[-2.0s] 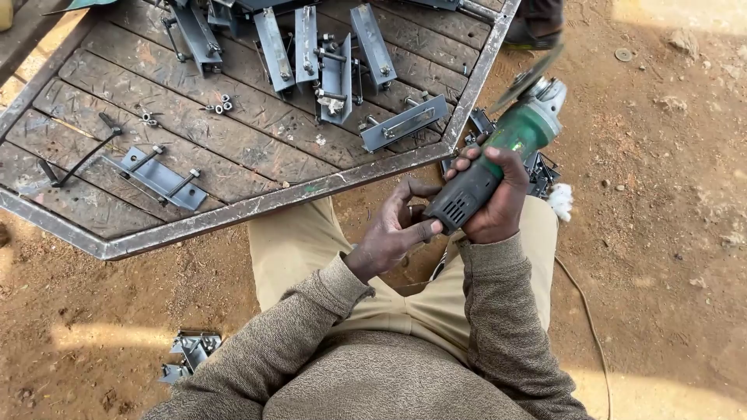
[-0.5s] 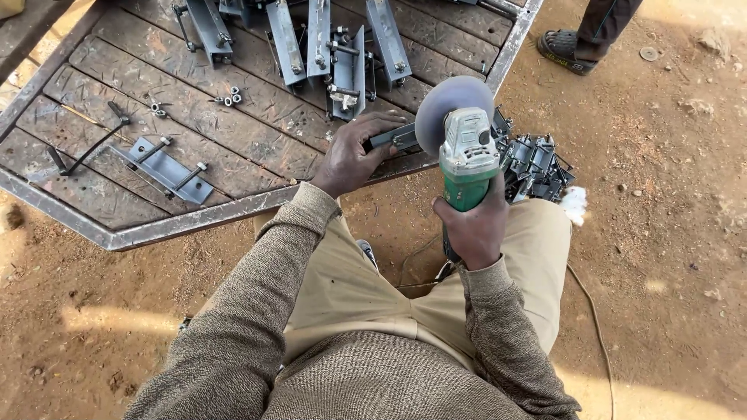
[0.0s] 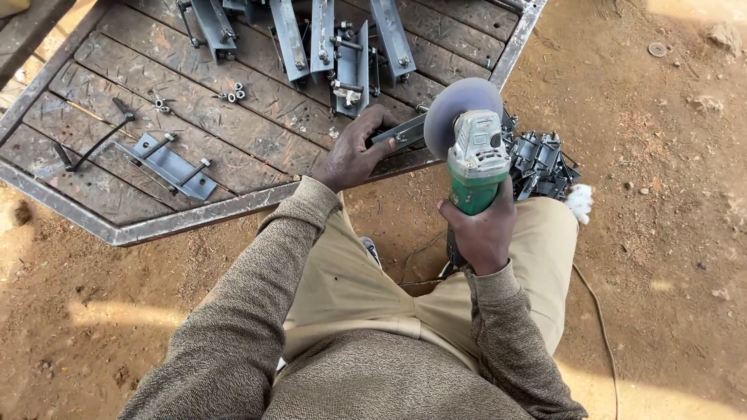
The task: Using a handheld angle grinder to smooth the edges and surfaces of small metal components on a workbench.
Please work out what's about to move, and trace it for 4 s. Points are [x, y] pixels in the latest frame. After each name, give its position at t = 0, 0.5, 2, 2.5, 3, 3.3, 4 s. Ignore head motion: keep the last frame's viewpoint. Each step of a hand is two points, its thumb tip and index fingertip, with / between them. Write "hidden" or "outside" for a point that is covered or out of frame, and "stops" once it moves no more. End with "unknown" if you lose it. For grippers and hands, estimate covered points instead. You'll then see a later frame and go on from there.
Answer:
green angle grinder: [475, 177] [466, 183] [457, 188] stops
right hand: [440, 201]/[477, 174] [436, 205]/[472, 180] [432, 212]/[464, 188] stops

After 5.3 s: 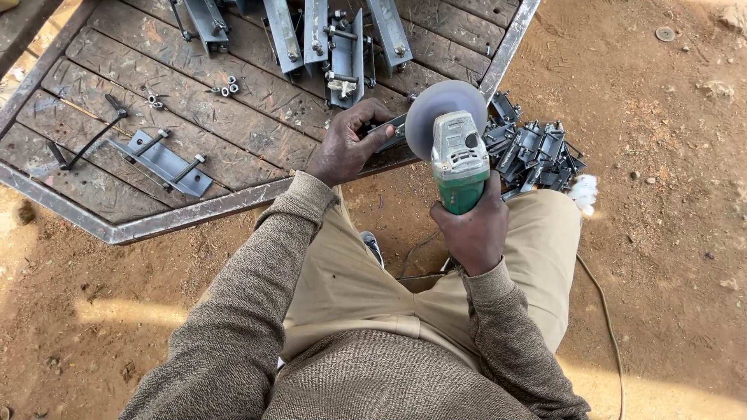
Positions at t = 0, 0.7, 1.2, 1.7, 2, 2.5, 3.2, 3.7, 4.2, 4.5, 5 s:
green angle grinder: [460, 180] [457, 181] [460, 179] [468, 175] [470, 173] [475, 168] [491, 166] [507, 171] [493, 174] [482, 180] [465, 190]
grey steel bracket with bolts: [397, 129] [395, 131] [397, 129] [405, 125] [406, 125] [410, 124] [414, 121] [397, 98] [363, 118] [363, 120] [373, 117]
left hand: [394, 126]/[396, 125] [395, 126]/[396, 125] [393, 125]/[396, 126] [393, 124]/[396, 126] [393, 124]/[396, 125] [393, 124]/[396, 125] [391, 121]/[395, 123] [357, 120]/[368, 110] [346, 135]/[362, 103] [361, 117]/[367, 112] [341, 91]/[353, 80]
right hand: [439, 204]/[470, 183] [438, 206]/[469, 184] [439, 205]/[471, 182] [444, 200]/[475, 176] [446, 198]/[477, 171] [449, 192]/[481, 166] [456, 189]/[494, 162] [458, 182]/[495, 160] [451, 192]/[483, 171] [441, 197]/[472, 177] [428, 216]/[453, 191]

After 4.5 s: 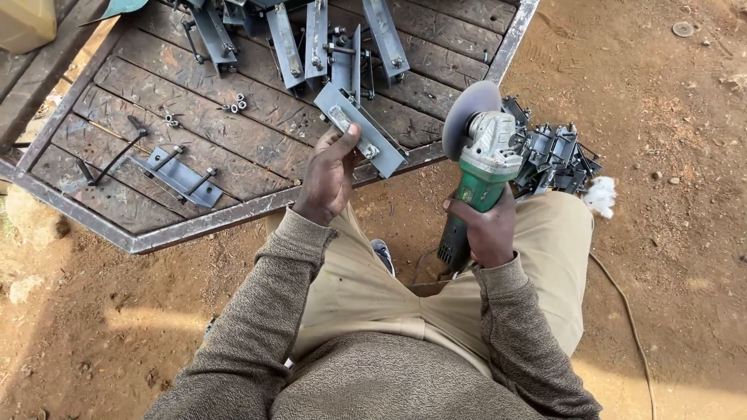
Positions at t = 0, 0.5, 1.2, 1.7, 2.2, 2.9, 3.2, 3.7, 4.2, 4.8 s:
green angle grinder: [481, 184] [464, 194] [431, 217] [432, 220] [428, 222] [427, 223] [427, 224] [430, 223] [459, 212] [472, 210]
grey steel bracket with bolts: [360, 129] [370, 126] [367, 138] [366, 154] [365, 159] [361, 158] [361, 160] [364, 161] [372, 165] [363, 179]
left hand: [357, 127]/[364, 122] [337, 103]/[350, 92] [350, 99]/[349, 77] [357, 119]/[361, 110] [354, 121]/[363, 112] [350, 121]/[360, 112] [350, 122]/[358, 115] [346, 121]/[353, 116] [348, 118]/[361, 121] [340, 149]/[384, 142]
right hand: [440, 203]/[471, 181] [428, 221]/[452, 196] [408, 248]/[425, 212] [401, 254]/[424, 220] [401, 265]/[417, 227] [401, 270]/[411, 230] [402, 270]/[411, 231] [405, 268]/[416, 228] [429, 242]/[444, 216] [439, 236]/[456, 214]

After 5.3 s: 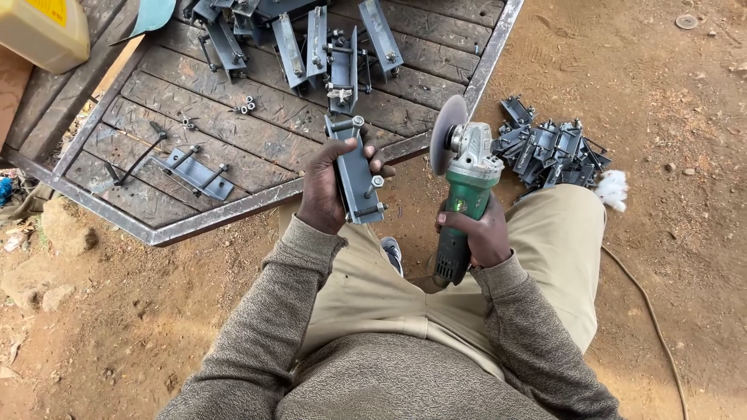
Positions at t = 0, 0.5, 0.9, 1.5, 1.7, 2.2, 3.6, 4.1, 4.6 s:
green angle grinder: [468, 191] [478, 129] [479, 120] [546, 136] [578, 132] [656, 135] [690, 139] [660, 120] [618, 124]
grey steel bracket with bolts: [355, 170] [387, 204] [380, 200] [431, 216] [470, 199] [519, 158] [516, 195] stops
left hand: [352, 142]/[367, 130] [399, 198]/[401, 171] [384, 183]/[388, 162] [446, 180]/[445, 181] [492, 165]/[489, 169] [536, 130]/[529, 139] [530, 196]/[521, 195] [553, 168]/[545, 172] [394, 23]/[404, 26]
right hand: [438, 218]/[456, 196] [452, 147]/[457, 137] [460, 131]/[456, 116] [529, 157]/[519, 137] [563, 158]/[548, 139] [654, 153]/[627, 135] [685, 153]/[659, 134] [657, 135]/[629, 119] [613, 135]/[599, 130]

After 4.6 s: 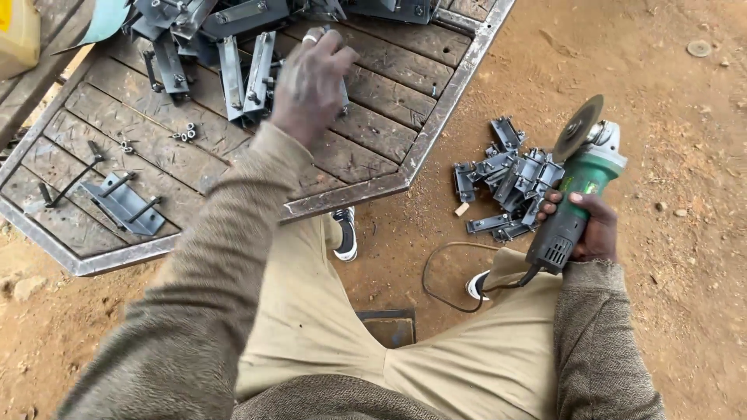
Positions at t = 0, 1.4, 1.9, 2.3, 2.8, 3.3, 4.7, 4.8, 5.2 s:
green angle grinder: [580, 187] [553, 195] [544, 203] [477, 243] [403, 277] [388, 277] [388, 268] [389, 267] [407, 258]
grey steel bracket with bolts: hidden [346, 173] [335, 190] [323, 183] [299, 170] [299, 177] [306, 188] [307, 189] [324, 202]
left hand: [333, 59]/[347, 62] [356, 146]/[360, 137] [337, 166]/[336, 162] [315, 157]/[311, 146] [302, 154]/[297, 135] [312, 158]/[297, 143] [321, 171]/[308, 158] [321, 171]/[309, 160] [307, 154]/[327, 165]
right hand: [571, 200]/[561, 187] [540, 205]/[532, 193] [530, 212]/[524, 203] [443, 267]/[462, 240] [377, 306]/[397, 276] [361, 307]/[385, 273] [353, 303]/[383, 267] [352, 303]/[384, 266] [368, 291]/[404, 255]

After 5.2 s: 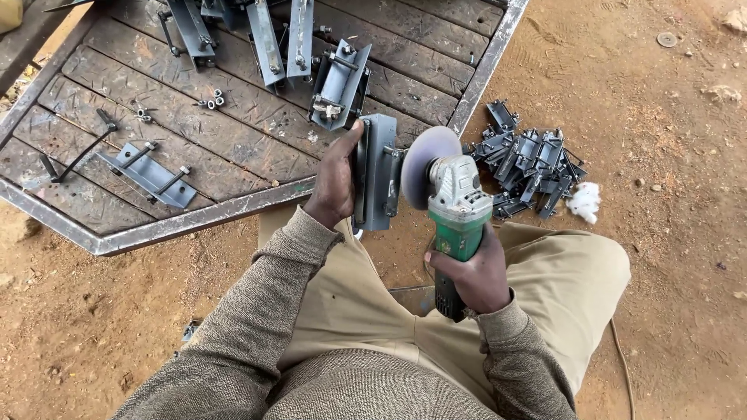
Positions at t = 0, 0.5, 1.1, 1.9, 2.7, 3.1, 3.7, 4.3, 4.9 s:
green angle grinder: [456, 225] [469, 217] [465, 219] [463, 218] [464, 218] [466, 216] [496, 215] [507, 212] [502, 215]
grey steel bracket with bolts: [376, 171] [386, 185] [386, 186] [385, 187] [387, 186] [387, 186] [367, 146] [400, 142] [425, 124]
left hand: [363, 121]/[379, 133] [382, 126]/[390, 150] [386, 129]/[391, 158] [384, 133]/[394, 149] [394, 128]/[394, 156] [396, 129]/[398, 161] [350, 79]/[350, 130] [419, 120]/[403, 136] [407, 141]/[422, 137]
right hand: [421, 258]/[451, 223] [440, 236]/[475, 211] [441, 238]/[475, 216] [442, 238]/[476, 217] [442, 238]/[477, 218] [444, 237]/[479, 216] [461, 233]/[503, 205] [468, 227]/[510, 208] [465, 228]/[502, 213]

